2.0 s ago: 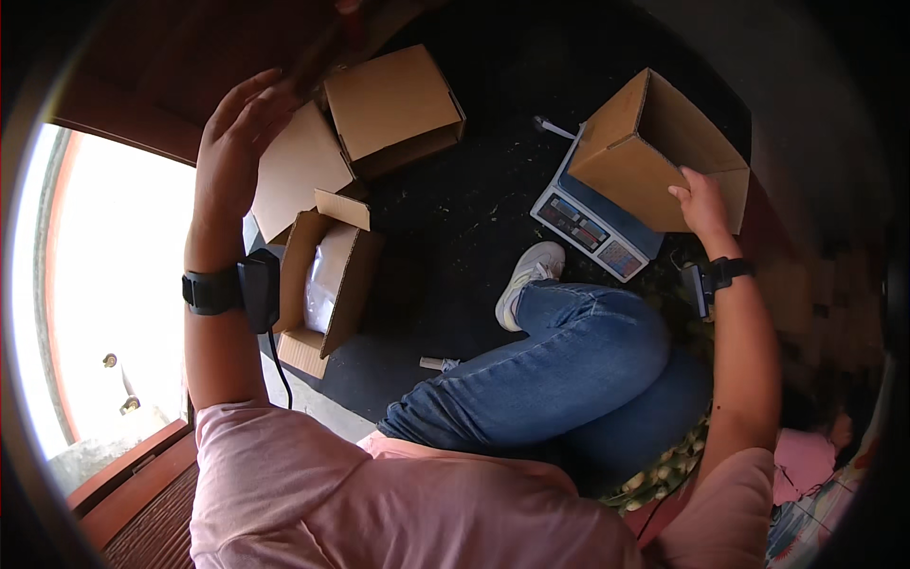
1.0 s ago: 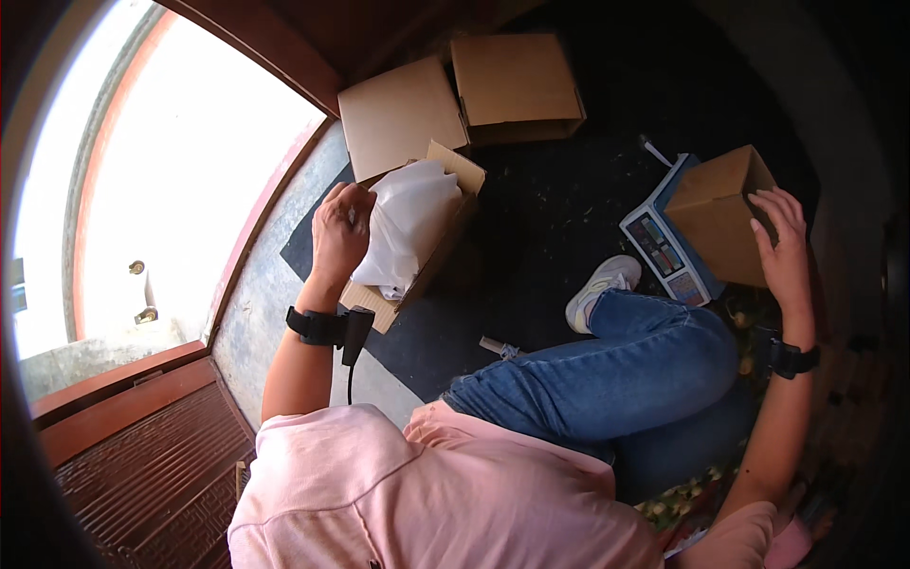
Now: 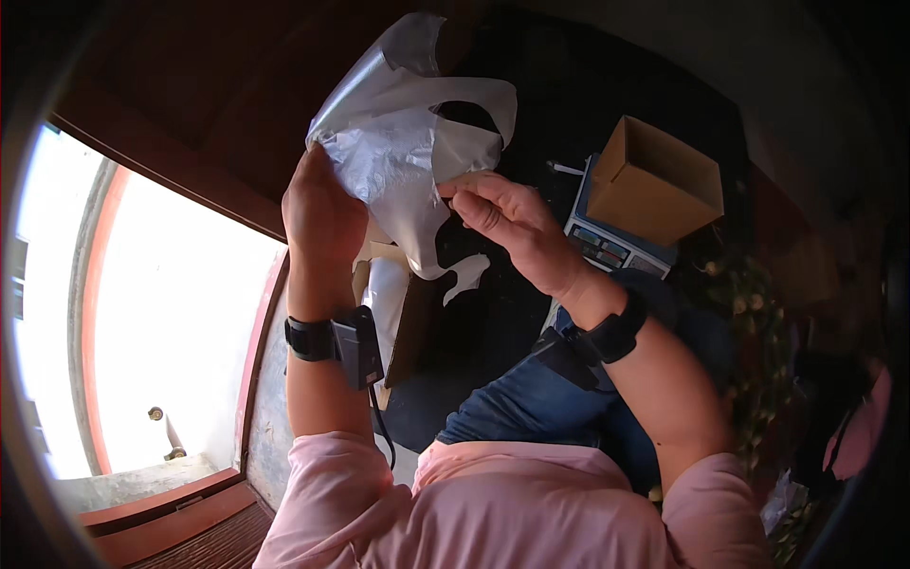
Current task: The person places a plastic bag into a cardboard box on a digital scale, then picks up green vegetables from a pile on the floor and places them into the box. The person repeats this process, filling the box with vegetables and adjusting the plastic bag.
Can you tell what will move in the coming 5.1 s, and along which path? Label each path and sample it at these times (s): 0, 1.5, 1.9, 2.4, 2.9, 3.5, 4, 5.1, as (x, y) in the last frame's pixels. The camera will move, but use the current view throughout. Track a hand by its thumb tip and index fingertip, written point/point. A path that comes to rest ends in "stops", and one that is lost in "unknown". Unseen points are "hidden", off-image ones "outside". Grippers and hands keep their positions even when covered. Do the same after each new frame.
clear plastic bag: (398, 142) (511, 208) (549, 162) (540, 162) (621, 153) (706, 130) (670, 183) (667, 166)
left hand: (317, 142)/(346, 120) (379, 231)/(387, 239) (519, 185)/(504, 117) (384, 171)/(382, 152) (494, 126)/(510, 107) (658, 73)/(653, 77) (672, 145)/(663, 147) (616, 117)/(617, 119)
right hand: (465, 198)/(445, 200) (594, 125)/(602, 134) (542, 100)/(560, 84) (656, 143)/(646, 129) (724, 201)/(716, 187) (779, 134)/(773, 133) (702, 171)/(702, 173) (733, 179)/(728, 186)

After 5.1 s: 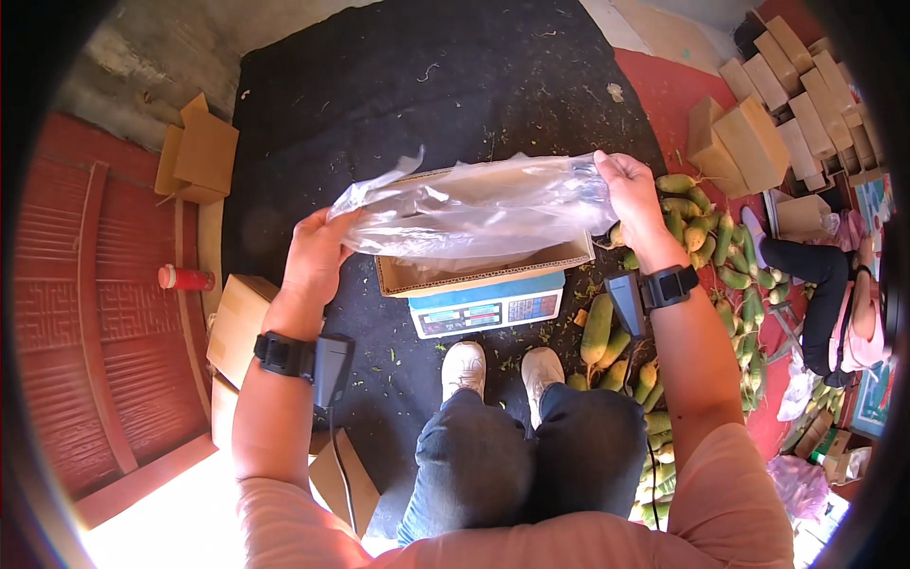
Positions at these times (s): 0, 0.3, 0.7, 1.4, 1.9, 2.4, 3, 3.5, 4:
clear plastic bag: (476, 209) (466, 200) (466, 208) (473, 226) (475, 251) (464, 258) (457, 289) (231, 445) (252, 440)
left hand: (358, 209)/(365, 203) (347, 187)/(362, 180) (334, 198)/(356, 195) (338, 251)/(359, 239) (335, 253)/(331, 218) (353, 271)/(339, 236) (327, 307)/(290, 262) (167, 491)/(160, 463) (279, 484)/(255, 465)
right hand: (594, 156)/(589, 168) (576, 143)/(572, 159) (571, 159)/(571, 173) (585, 264)/(586, 262) (607, 245)/(622, 225) (629, 241)/(637, 233) (625, 179)/(623, 149) (374, 261)/(342, 235) (363, 386)/(345, 371)

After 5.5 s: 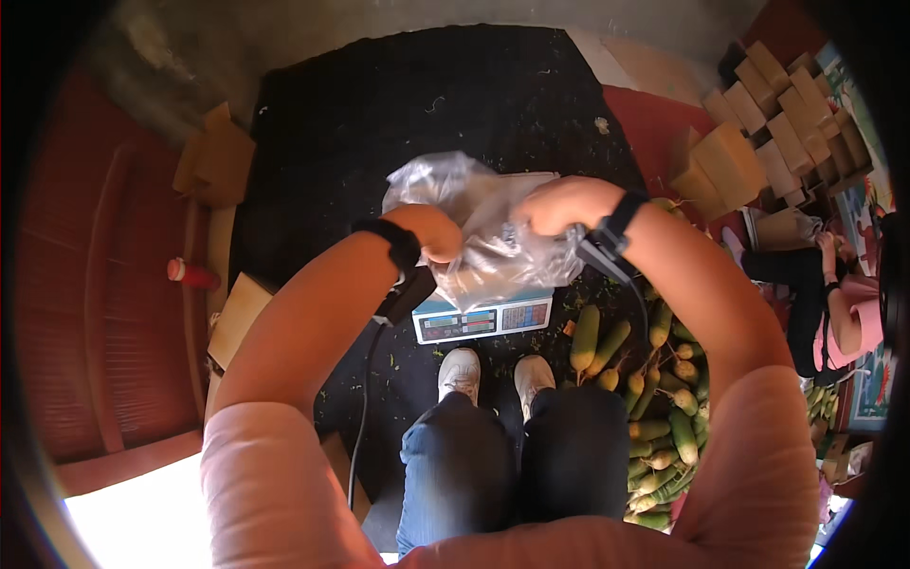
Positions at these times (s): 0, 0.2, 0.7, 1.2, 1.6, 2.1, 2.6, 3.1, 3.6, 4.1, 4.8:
clear plastic bag: (481, 235) (491, 264) (494, 240) (476, 213) (480, 223) (487, 254) (483, 250) (482, 226) (475, 239) (486, 238) (487, 255)
left hand: (434, 258)/(434, 256) (450, 254)/(451, 254) (400, 195)/(414, 197) (370, 173)/(367, 183) (347, 237)/(353, 237) (354, 241)/(370, 250) (342, 216)/(369, 211) (386, 196)/(397, 195) (374, 259)/(377, 233) (397, 264)/(391, 245) (395, 259)/(395, 248)
right hand: (542, 227)/(532, 227) (517, 250)/(513, 244) (583, 173)/(572, 176) (586, 160)/(582, 174) (613, 198)/(596, 190) (611, 215)/(591, 218) (617, 194)/(599, 183) (571, 190)/(566, 195) (556, 258)/(549, 238) (574, 292)/(562, 280) (446, 274)/(449, 264)

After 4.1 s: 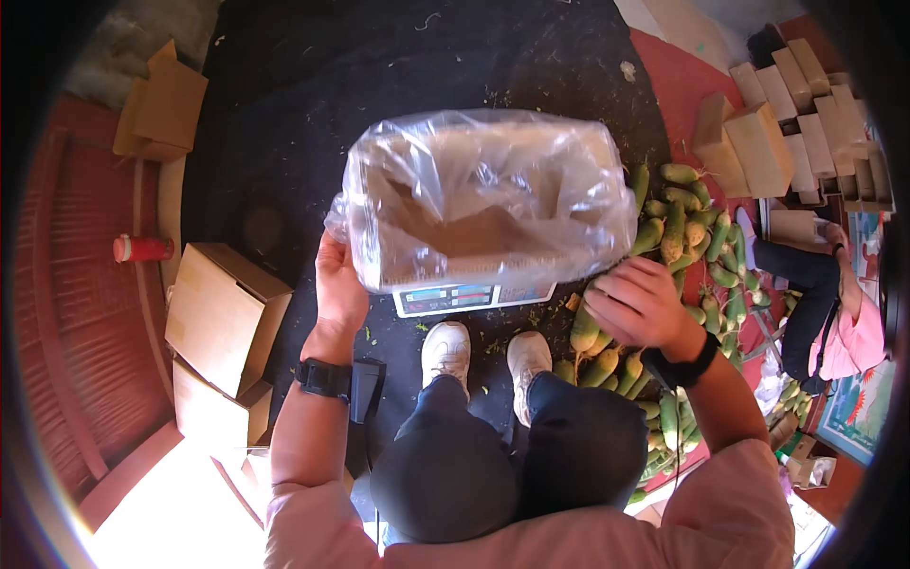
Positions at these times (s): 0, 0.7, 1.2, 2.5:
open cardboard box: (483, 203) (486, 212) (476, 219) (422, 194)
clear plastic bag: (483, 199) (482, 217) (474, 222) (421, 180)
left hand: (368, 242)/(361, 215) (366, 235)/(366, 219) (354, 246)/(350, 227) (413, 339)/(411, 342)
right hand: (605, 306)/(596, 294) (431, 242)/(433, 226) (515, 227)/(507, 214) (651, 313)/(672, 314)

